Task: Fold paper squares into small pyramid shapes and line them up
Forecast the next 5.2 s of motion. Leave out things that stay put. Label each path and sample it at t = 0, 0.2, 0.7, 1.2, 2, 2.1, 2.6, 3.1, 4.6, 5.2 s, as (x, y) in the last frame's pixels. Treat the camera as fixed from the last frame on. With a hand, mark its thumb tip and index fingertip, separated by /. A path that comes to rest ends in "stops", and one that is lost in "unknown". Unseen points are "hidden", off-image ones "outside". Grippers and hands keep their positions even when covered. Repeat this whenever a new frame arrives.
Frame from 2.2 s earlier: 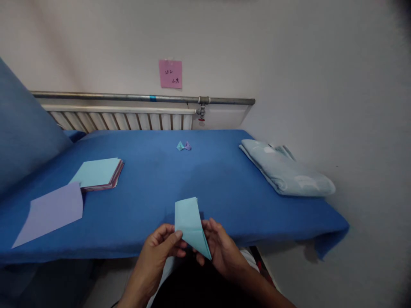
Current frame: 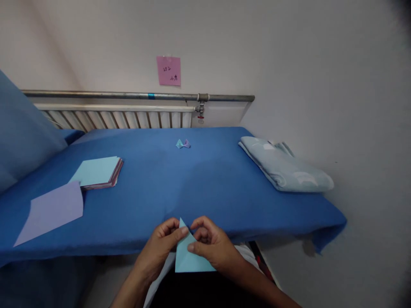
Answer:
light blue folded origami paper: (187, 254) (183, 246) (187, 228) (183, 223) (185, 220) (185, 214) (190, 205) stops
left hand: (189, 226)/(182, 235) (182, 219)/(175, 230) (185, 233)/(188, 231) (183, 228)/(184, 230) (171, 221)/(178, 215) (167, 215)/(176, 209) (180, 219)/(186, 208) (186, 208)/(186, 212) (186, 226)/(194, 216) (171, 228)/(188, 215)
right hand: (189, 247)/(192, 230) (188, 253)/(188, 233) (195, 233)/(196, 238) (198, 229)/(201, 239) (203, 225)/(198, 207) (205, 218)/(200, 204) (209, 222)/(199, 219) (209, 225)/(200, 223) (204, 230)/(200, 218) (206, 222)/(203, 217)

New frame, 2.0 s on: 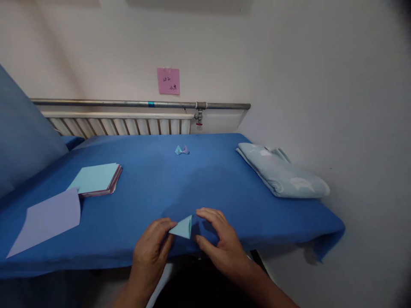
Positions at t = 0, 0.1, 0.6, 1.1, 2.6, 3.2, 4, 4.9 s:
light blue folded origami paper: (184, 228) (184, 222) (188, 213) (190, 214) (187, 212) (188, 213) (188, 221) (194, 253)
left hand: (169, 230)/(177, 223) (165, 223)/(175, 217) (178, 227)/(184, 216) (184, 215)/(184, 219) (185, 234)/(192, 224) (169, 237)/(187, 223) (189, 230)/(189, 227) (187, 248)/(194, 247)
right hand: (201, 233)/(196, 214) (203, 226)/(198, 212) (207, 230)/(198, 227) (207, 233)/(199, 231) (203, 238)/(198, 226) (205, 230)/(202, 225) (197, 231)/(191, 212) (206, 243)/(199, 243)

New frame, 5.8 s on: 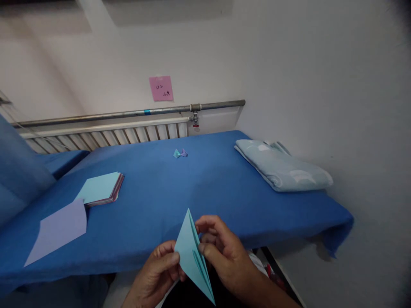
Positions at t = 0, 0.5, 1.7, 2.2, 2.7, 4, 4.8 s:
light blue folded origami paper: (192, 253) (193, 245) (188, 227) (192, 233) (195, 239) (190, 236) (188, 239)
left hand: (179, 253)/(185, 254) (187, 248)/(184, 254) (182, 227)/(183, 211) (183, 236)/(188, 214) (185, 232)/(190, 219) (182, 237)/(182, 217) (187, 245)/(181, 218)
right hand: (200, 246)/(194, 230) (197, 247)/(188, 256) (200, 224)/(193, 208) (199, 229)/(187, 225) (198, 229)/(189, 227) (205, 233)/(186, 223) (195, 240)/(189, 222)

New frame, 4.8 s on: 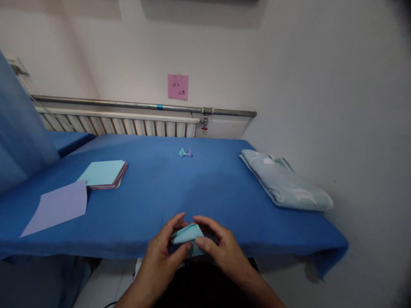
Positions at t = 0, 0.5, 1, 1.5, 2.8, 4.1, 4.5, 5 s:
light blue folded origami paper: (189, 236) (195, 251) (196, 263) (197, 259) (197, 253) (195, 253) (196, 249) (193, 240)
left hand: (187, 242)/(184, 215) (190, 254)/(191, 221) (192, 260)/(191, 226) (194, 255)/(192, 228) (183, 238)/(184, 238) (182, 236)/(183, 245) (182, 232)/(183, 240) (188, 238)/(186, 240)
right hand: (198, 238)/(192, 220) (209, 235)/(201, 238) (210, 242)/(200, 245) (210, 237)/(205, 239) (199, 236)/(197, 234) (205, 228)/(202, 239) (202, 226)/(197, 226) (199, 241)/(194, 240)

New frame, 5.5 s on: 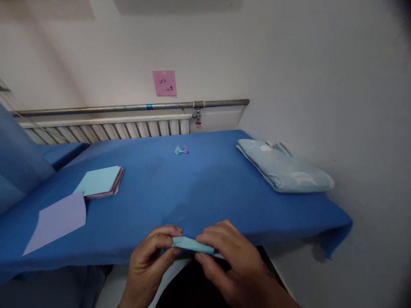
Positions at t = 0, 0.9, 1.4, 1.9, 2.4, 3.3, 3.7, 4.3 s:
light blue folded origami paper: (192, 246) (187, 256) (190, 263) (193, 262) (191, 260) (186, 259) (186, 258) (192, 257)
left hand: (176, 247)/(175, 249) (164, 261)/(169, 259) (165, 258)/(166, 259) (167, 257)/(167, 259) (168, 255)/(169, 256) (175, 258)/(174, 262) (177, 256)/(176, 260) (180, 246)/(184, 252)
right hand: (202, 252)/(196, 246) (201, 264)/(192, 256) (215, 255)/(201, 254) (219, 259)/(207, 262) (202, 278)/(196, 257) (196, 253)/(189, 252) (195, 252)/(188, 253) (195, 244)/(193, 252)

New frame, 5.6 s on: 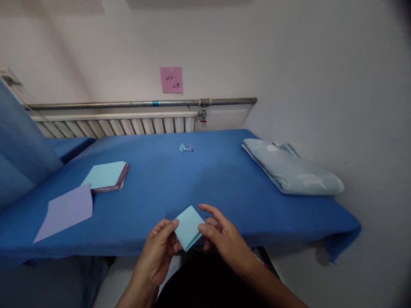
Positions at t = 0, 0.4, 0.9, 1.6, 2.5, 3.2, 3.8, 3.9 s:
light blue folded origami paper: (189, 228) (191, 231) (192, 227) (192, 218) (194, 233) (192, 242) (197, 249) (196, 252)
left hand: (181, 217)/(173, 227) (187, 223)/(179, 231) (186, 223)/(179, 234) (187, 223)/(188, 230) (182, 228)/(173, 228) (180, 228)/(175, 237) (187, 231)/(181, 220) (194, 243)/(191, 240)
right hand: (199, 223)/(197, 207) (201, 227)/(198, 213) (194, 229)/(198, 208) (194, 230)/(193, 211) (195, 233)/(188, 230) (193, 243)/(188, 243) (195, 236)/(198, 243) (195, 241)/(201, 248)

